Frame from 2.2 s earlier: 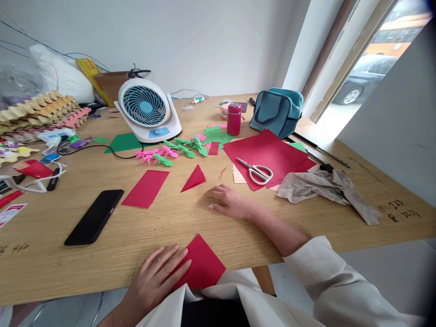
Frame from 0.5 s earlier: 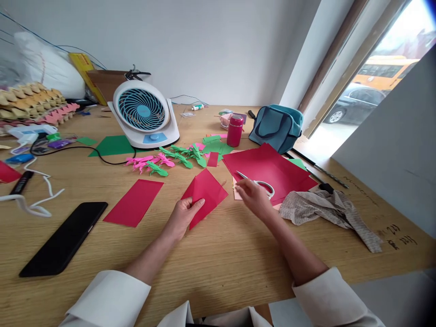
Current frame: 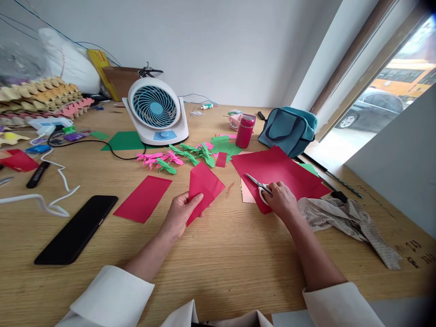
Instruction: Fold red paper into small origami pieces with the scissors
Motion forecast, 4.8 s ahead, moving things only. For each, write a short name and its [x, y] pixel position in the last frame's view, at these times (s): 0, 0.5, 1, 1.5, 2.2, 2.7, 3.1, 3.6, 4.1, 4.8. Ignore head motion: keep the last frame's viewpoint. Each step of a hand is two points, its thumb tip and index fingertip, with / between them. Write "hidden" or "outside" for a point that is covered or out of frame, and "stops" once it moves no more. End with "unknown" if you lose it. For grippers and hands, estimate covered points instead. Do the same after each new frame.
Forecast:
folded red paper piece: [204, 188] [191, 179] [191, 181] [197, 185] [199, 186] [198, 186] [196, 188] [195, 190] [197, 191] [198, 194]
white-handled scissors: [261, 188] [235, 203] [227, 216] stops
left hand: [206, 195]/[205, 196] [196, 190]/[192, 190] [196, 192]/[193, 190] [201, 197]/[198, 195] [203, 198]/[199, 197] [203, 198]/[198, 197] [203, 197]/[198, 198] [192, 189]/[188, 200] [193, 190]/[188, 202] [195, 192]/[187, 204]
right hand: [264, 191]/[268, 192] [232, 211]/[234, 211] [223, 227]/[225, 228] [222, 225]/[225, 230] stops

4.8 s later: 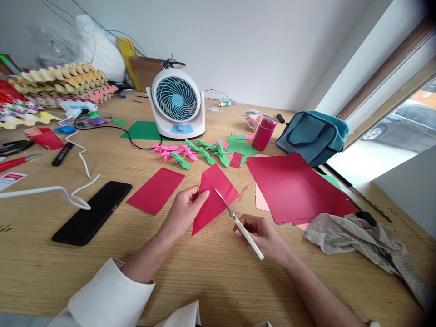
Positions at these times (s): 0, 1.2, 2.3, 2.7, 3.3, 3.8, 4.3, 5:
folded red paper piece: [214, 194] [218, 201] [216, 204] [216, 210] [215, 212] [214, 217] [215, 222] [214, 224]
left hand: [212, 192]/[202, 203] [216, 196]/[211, 206] [212, 191]/[200, 207] [215, 194]/[203, 209] [213, 192]/[205, 207] [215, 194]/[203, 211] stops

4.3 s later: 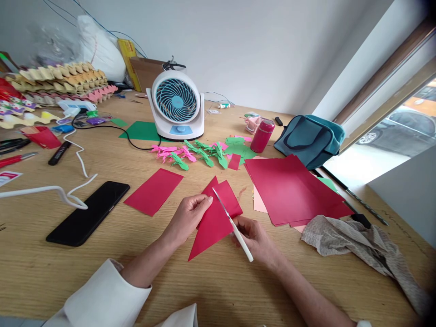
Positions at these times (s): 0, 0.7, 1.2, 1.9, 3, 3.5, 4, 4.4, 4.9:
folded red paper piece: [213, 223] [212, 225] [211, 228] [209, 221] [202, 206] [199, 204] stops
white-handled scissors: [232, 223] [232, 225] [232, 225] [247, 206] [284, 199] stops
small red paper strip: hidden hidden hidden [230, 208] [229, 209] [232, 205] [237, 201] [242, 202] [242, 173]
left hand: [215, 197]/[203, 214] [214, 197]/[203, 214] [215, 199]/[200, 214] [211, 195]/[200, 210] [200, 192]/[198, 190] stops
right hand: [228, 231]/[234, 238] [227, 232]/[235, 240] [227, 229]/[233, 237] [244, 214]/[251, 220] [237, 219]/[232, 210] [240, 217]/[239, 202] [239, 210]/[245, 203] [245, 209]/[246, 210] [245, 179]/[244, 177]

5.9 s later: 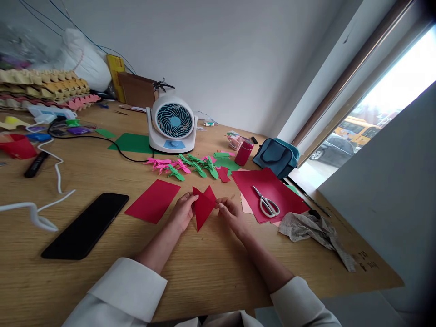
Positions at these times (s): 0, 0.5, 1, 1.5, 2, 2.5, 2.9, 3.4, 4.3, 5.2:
folded red paper piece: [202, 208] [208, 206] [211, 209] [216, 203] [215, 203] [220, 210] [219, 226] [226, 216] [228, 197] [220, 197]
left hand: [200, 196]/[197, 195] [210, 198]/[208, 196] [218, 208]/[215, 204] [215, 203]/[210, 209] [214, 202]/[209, 208] [217, 210]/[209, 215] [220, 215]/[216, 222] [219, 215]/[209, 222] [213, 205]/[211, 215] [211, 201]/[210, 199]
right hand: [219, 203]/[215, 203] [213, 211]/[217, 219] [223, 202]/[223, 213] [229, 199]/[228, 211] [228, 200]/[227, 212] [229, 201]/[226, 206] [219, 209]/[219, 213] [228, 201]/[227, 201] unknown

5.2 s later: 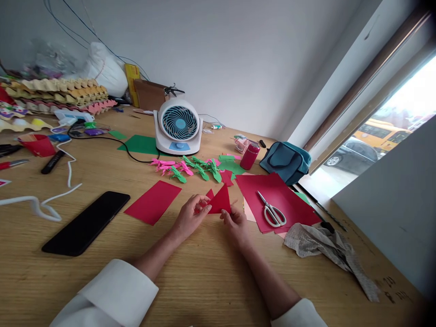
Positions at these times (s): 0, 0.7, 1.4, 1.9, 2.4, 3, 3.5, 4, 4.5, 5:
folded red paper piece: [220, 202] [209, 212] [208, 213] [209, 211] [210, 207] [213, 204] [214, 205] [215, 208] [220, 210] [221, 210]
left hand: [210, 206]/[209, 203] [200, 203]/[209, 205] [203, 207]/[209, 202] [207, 212]/[212, 203] [215, 217]/[211, 209] [212, 212]/[211, 208] [214, 214]/[213, 206] [215, 221]/[216, 206] [215, 222]/[217, 214] [214, 218]/[217, 214]
right hand: [222, 210]/[222, 218] [225, 209]/[222, 202] [220, 213]/[220, 203] [219, 213]/[219, 208] [220, 213]/[219, 210] [220, 212]/[222, 204] [222, 210]/[222, 202] [223, 210]/[222, 203] [232, 204]/[232, 196] [231, 204]/[229, 204]

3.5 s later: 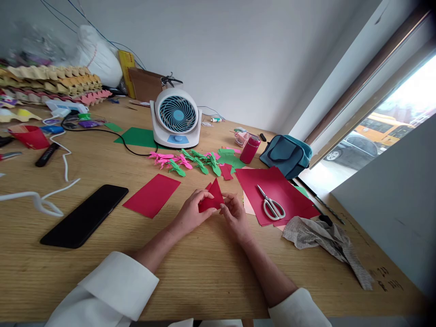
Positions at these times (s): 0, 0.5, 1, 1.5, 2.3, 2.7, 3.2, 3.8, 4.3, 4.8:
folded red paper piece: [213, 198] [214, 201] [220, 203] [220, 203] [213, 204] [212, 207] stops
left hand: [214, 208]/[213, 199] [215, 214]/[215, 200] [215, 215]/[216, 207] [214, 211]/[216, 207] [203, 205]/[209, 204] [209, 207]/[208, 206] [211, 211]/[212, 209] [214, 210]/[209, 210] [216, 211]/[210, 210] [215, 209]/[213, 210]
right hand: [222, 204]/[221, 196] [222, 203]/[221, 196] [231, 197]/[231, 189] [231, 198]/[228, 197] [221, 207]/[223, 203] [220, 207]/[220, 205] [221, 210]/[219, 206] [222, 210]/[221, 207] [221, 209]/[220, 207] [218, 210]/[219, 208]

